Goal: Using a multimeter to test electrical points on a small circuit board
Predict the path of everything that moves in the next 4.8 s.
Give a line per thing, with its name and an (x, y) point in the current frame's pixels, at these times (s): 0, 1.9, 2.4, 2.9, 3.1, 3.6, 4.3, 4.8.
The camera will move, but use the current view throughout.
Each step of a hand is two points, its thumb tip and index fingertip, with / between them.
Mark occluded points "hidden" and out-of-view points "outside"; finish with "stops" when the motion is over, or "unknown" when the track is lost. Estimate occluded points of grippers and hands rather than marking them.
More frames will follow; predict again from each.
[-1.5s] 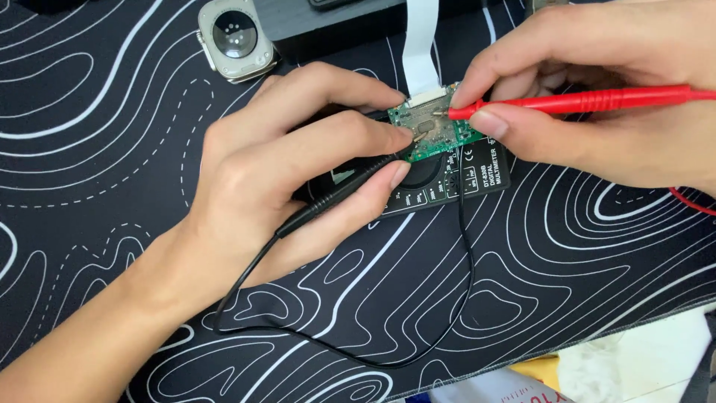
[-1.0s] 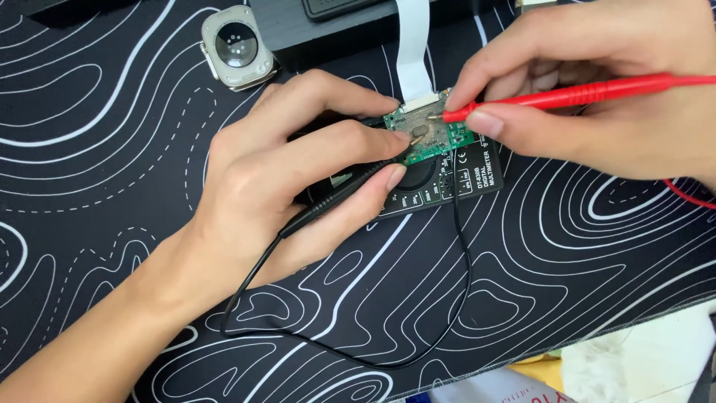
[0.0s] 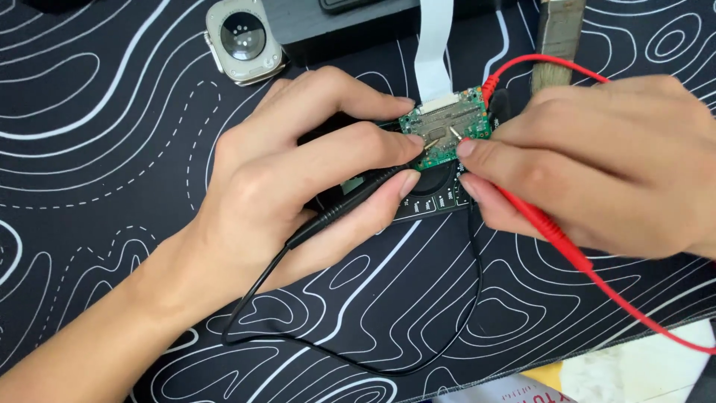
red multimeter probe: (528, 210) hidden hidden hidden (587, 110) (585, 107) (582, 106) (578, 95)
black multimeter probe: (349, 201) (340, 199) (341, 204) (343, 205) (346, 208) (348, 207) (338, 208) (328, 209)
small green circuit board: (446, 128) (431, 132) (438, 134) (447, 133) (445, 138) (446, 137) (444, 136) (423, 148)
left hand: (407, 176)/(411, 151) (394, 175)/(402, 150) (395, 178)/(407, 155) (404, 178)/(410, 153) (406, 182)/(411, 156) (407, 181)/(411, 159) (402, 185)/(409, 163) (388, 189)/(397, 163)

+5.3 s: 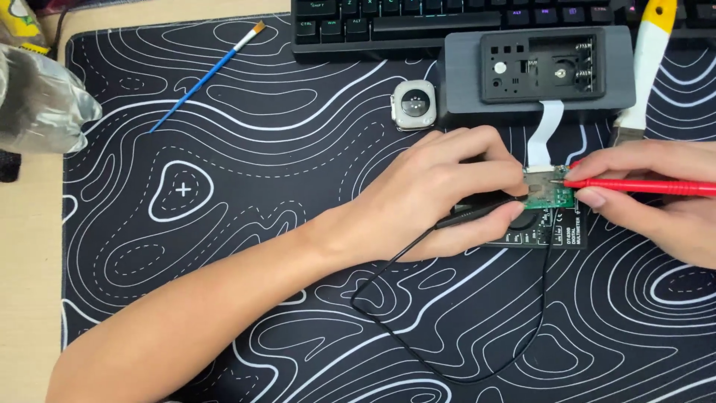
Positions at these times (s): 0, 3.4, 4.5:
red multimeter probe: (643, 186) hidden outside

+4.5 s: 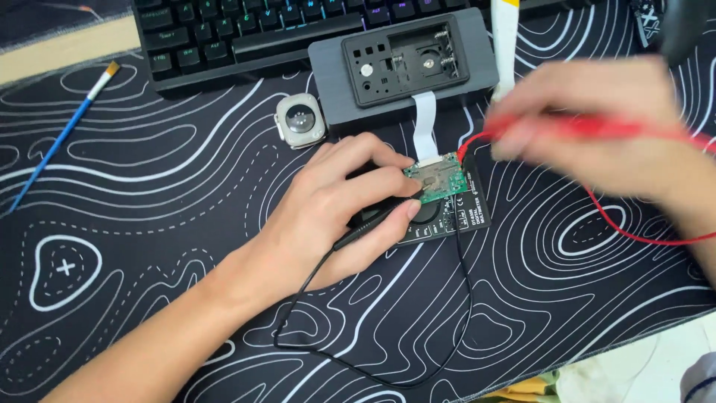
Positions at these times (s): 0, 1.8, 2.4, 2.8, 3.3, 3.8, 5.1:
red multimeter probe: (571, 128) (632, 47) (511, 151) (507, 152) (502, 147) (500, 147) (507, 140)
right hand: (505, 124)/(502, 109) (527, 62)/(538, 53) (470, 171)/(450, 156) (468, 167)/(447, 159) (464, 163)/(445, 156) (464, 163)/(443, 154) (469, 158)/(452, 145)

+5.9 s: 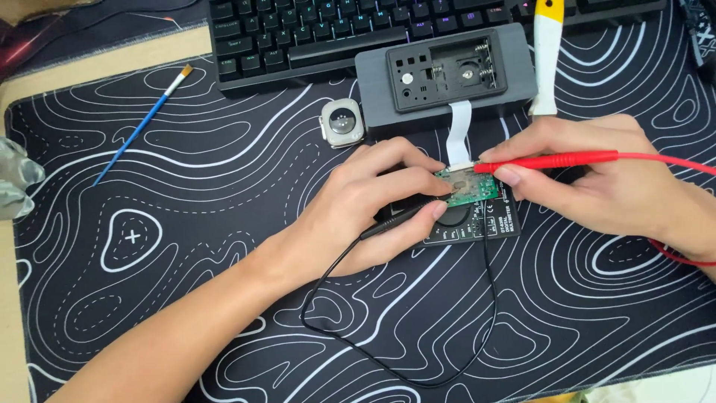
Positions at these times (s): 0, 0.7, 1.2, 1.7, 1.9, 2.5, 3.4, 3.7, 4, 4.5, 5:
red multimeter probe: (546, 161) (542, 176) (512, 178) (529, 178) (527, 182) (519, 181) (507, 185) (520, 182) (517, 181) (516, 182) (522, 190)
black multimeter probe: (398, 218) (398, 219) (376, 223) stops
small green circuit board: (467, 184) (469, 185) (443, 185) (444, 188) (444, 187) (446, 186) (443, 189) (444, 186) stops
left hand: (441, 207)/(452, 192) (442, 207)/(452, 191) (417, 211)/(428, 195) (416, 212)/(428, 199) (417, 212)/(426, 198) (420, 213)/(426, 199) (421, 210)/(429, 181) (419, 209)/(426, 178) (420, 209)/(426, 180) (421, 209)/(426, 181) (421, 210)/(423, 193)
right hand: (505, 175)/(489, 159) (497, 176)/(483, 166) (470, 182)/(455, 171) (485, 178)/(473, 168) (485, 182)/(471, 172) (476, 185)/(468, 169) (471, 193)/(456, 171) (477, 185)/(466, 170) (476, 186)/(465, 167) (475, 186)/(466, 166) (479, 195)/(468, 179)

